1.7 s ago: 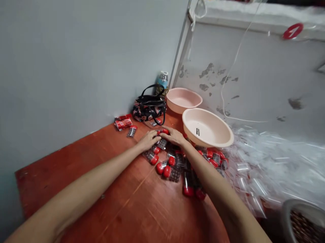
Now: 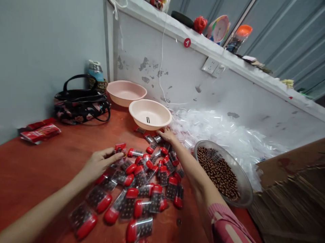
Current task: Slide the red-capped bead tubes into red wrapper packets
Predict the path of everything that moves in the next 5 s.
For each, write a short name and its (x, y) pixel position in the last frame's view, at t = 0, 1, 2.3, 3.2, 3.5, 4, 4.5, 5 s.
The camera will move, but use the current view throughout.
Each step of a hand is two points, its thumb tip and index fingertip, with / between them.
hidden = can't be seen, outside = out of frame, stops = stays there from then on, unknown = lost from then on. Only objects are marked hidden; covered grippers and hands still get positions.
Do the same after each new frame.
red-capped bead tube: hidden hidden (196, 238) outside outside outside outside hidden
left hand: (124, 157)/(125, 153) outside outside outside outside outside outside outside
right hand: (157, 131)/(162, 128) outside (213, 237)/(203, 226) outside outside outside outside outside

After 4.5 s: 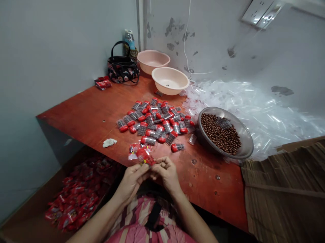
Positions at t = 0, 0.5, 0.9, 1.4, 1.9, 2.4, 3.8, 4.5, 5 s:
red wrapper packet: (145, 148) (145, 148) (145, 144) (153, 152) (152, 151) (154, 146) (150, 153) hidden hidden
red-capped bead tube: (177, 147) (177, 147) (177, 147) (177, 147) (178, 145) (159, 161) (152, 165) hidden hidden
red wrapper packet: (134, 151) (134, 151) (134, 151) (134, 151) (134, 151) (134, 151) (134, 151) (135, 150) (147, 155)
left hand: (147, 165)/(149, 168) (147, 153)/(146, 145) (146, 149)/(148, 145) (154, 156)/(157, 157) (153, 153)/(153, 155) (155, 149)/(154, 151) (156, 163)/(157, 168) (135, 156)/(136, 150) (145, 158)/(146, 153)
right hand: (154, 166)/(159, 163) (154, 147)/(148, 143) (156, 141)/(153, 138) (157, 153)/(160, 147) (181, 150)/(179, 146) (162, 168)/(160, 167) (158, 164)/(158, 165) (154, 163)/(152, 167) (151, 154)/(155, 147)

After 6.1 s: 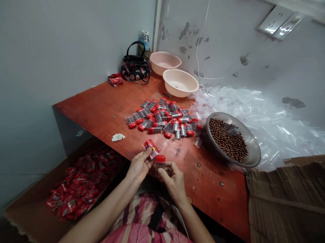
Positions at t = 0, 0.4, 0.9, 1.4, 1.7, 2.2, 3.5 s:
red wrapper packet: (151, 148) (156, 149) (158, 148) (155, 148) (155, 148) (153, 148) (151, 153)
red-capped bead tube: (160, 163) (159, 164) (160, 165) (159, 161) (157, 163) (157, 164) (152, 165)
left hand: (150, 150)/(151, 150) (156, 151)/(157, 153) (160, 156)/(161, 160) (159, 155)/(161, 157) (157, 157)/(161, 161) (155, 157)/(157, 158) (154, 161)/(158, 161)
right hand: (161, 169)/(161, 166) (161, 168)/(161, 166) (163, 165)/(161, 165) (161, 164)/(160, 163) (160, 162)/(161, 162) (160, 163)/(158, 162) (153, 170)/(155, 167)

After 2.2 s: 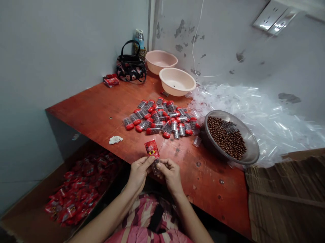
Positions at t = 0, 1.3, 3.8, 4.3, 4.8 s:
stack of red wrapper packets: hidden hidden (118, 98) (148, 131) (144, 151)
left hand: (154, 158)/(156, 160) (153, 162)/(157, 163) (112, 100)/(116, 98) (148, 138)/(146, 133) (143, 154)/(142, 151)
right hand: (159, 165)/(158, 164) (153, 172)/(154, 169) unknown

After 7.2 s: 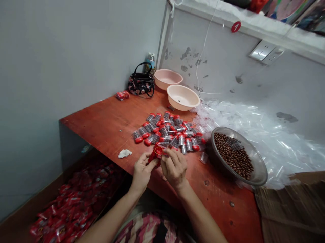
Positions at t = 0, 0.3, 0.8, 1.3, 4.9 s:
stack of red wrapper packets: (156, 154) (156, 153) (133, 127) (113, 98) (114, 100)
thin bunch of red wrapper packets: hidden hidden (154, 155) hidden (171, 183)
left hand: (157, 160)/(155, 156) (157, 159)/(156, 154) (133, 126)/(134, 128) (117, 96)/(115, 97) (169, 164)/(171, 175)
right hand: (164, 158)/(162, 161) (163, 155)/(160, 153) (165, 158)/(162, 158) unknown

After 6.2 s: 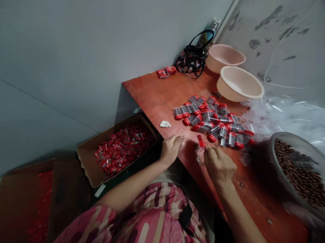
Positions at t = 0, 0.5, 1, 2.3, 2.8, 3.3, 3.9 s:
thin bunch of red wrapper packets: (202, 142) (198, 145) (201, 145) (205, 143) (215, 141) stops
red wrapper packet: hidden hidden hidden hidden (205, 148) (199, 150) (194, 141)
red-capped bead tube: hidden hidden (219, 134) (219, 134) (219, 134) (219, 134) (232, 144)
left hand: (181, 137)/(186, 137) (171, 128)/(172, 121) (191, 141)/(195, 134) (196, 150)/(198, 143) (199, 152)/(202, 140) (199, 149)/(198, 151) (196, 141)/(194, 143)
right hand: (206, 152)/(205, 150) (202, 158)/(205, 149) (213, 168)/(209, 165) (213, 158)/(208, 150) (210, 147)/(210, 142) (217, 141)/(212, 136) (229, 150)/(222, 147)

